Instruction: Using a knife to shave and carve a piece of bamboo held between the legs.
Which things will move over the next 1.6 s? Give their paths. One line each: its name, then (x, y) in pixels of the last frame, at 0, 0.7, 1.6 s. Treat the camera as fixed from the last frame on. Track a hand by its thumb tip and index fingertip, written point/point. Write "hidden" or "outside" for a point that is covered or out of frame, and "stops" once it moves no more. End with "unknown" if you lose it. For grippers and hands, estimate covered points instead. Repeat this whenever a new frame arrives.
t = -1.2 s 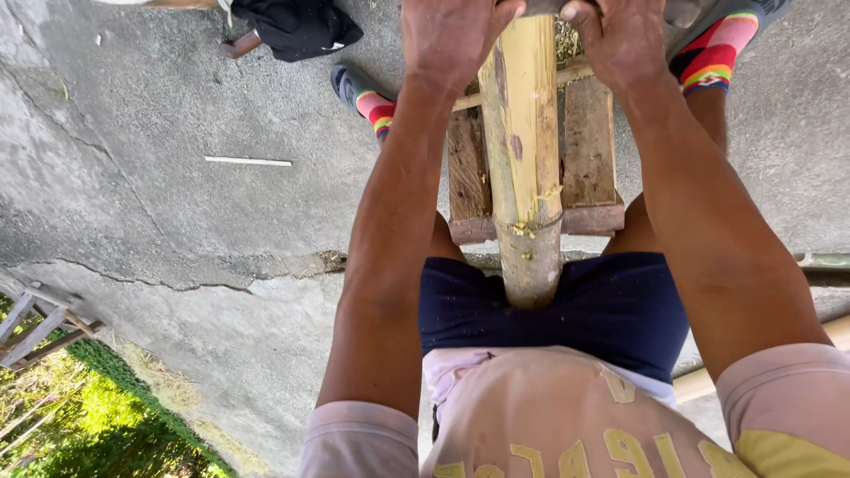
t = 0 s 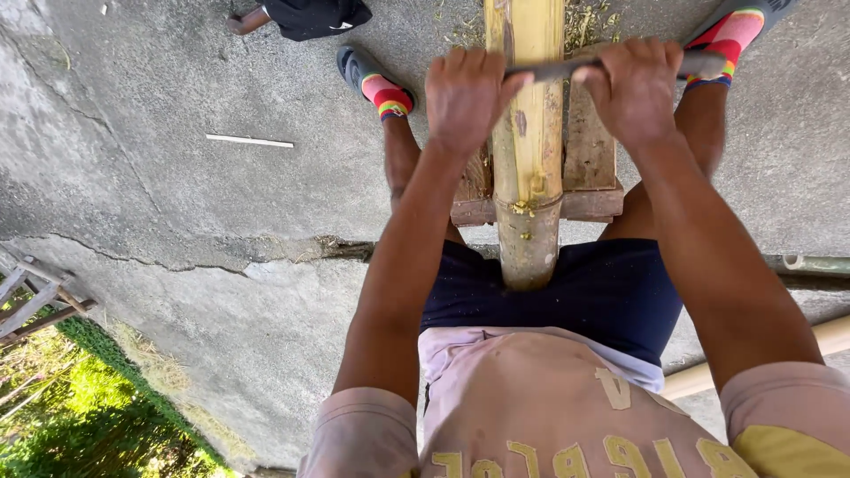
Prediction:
long metal knife: (563, 68) (555, 173) (557, 142)
left hand: (530, 82)/(491, 80) (532, 179)/(498, 175) (538, 151)/(502, 150)
right hand: (581, 76)/(601, 79) (572, 170)/(590, 164) (574, 142)/(589, 144)

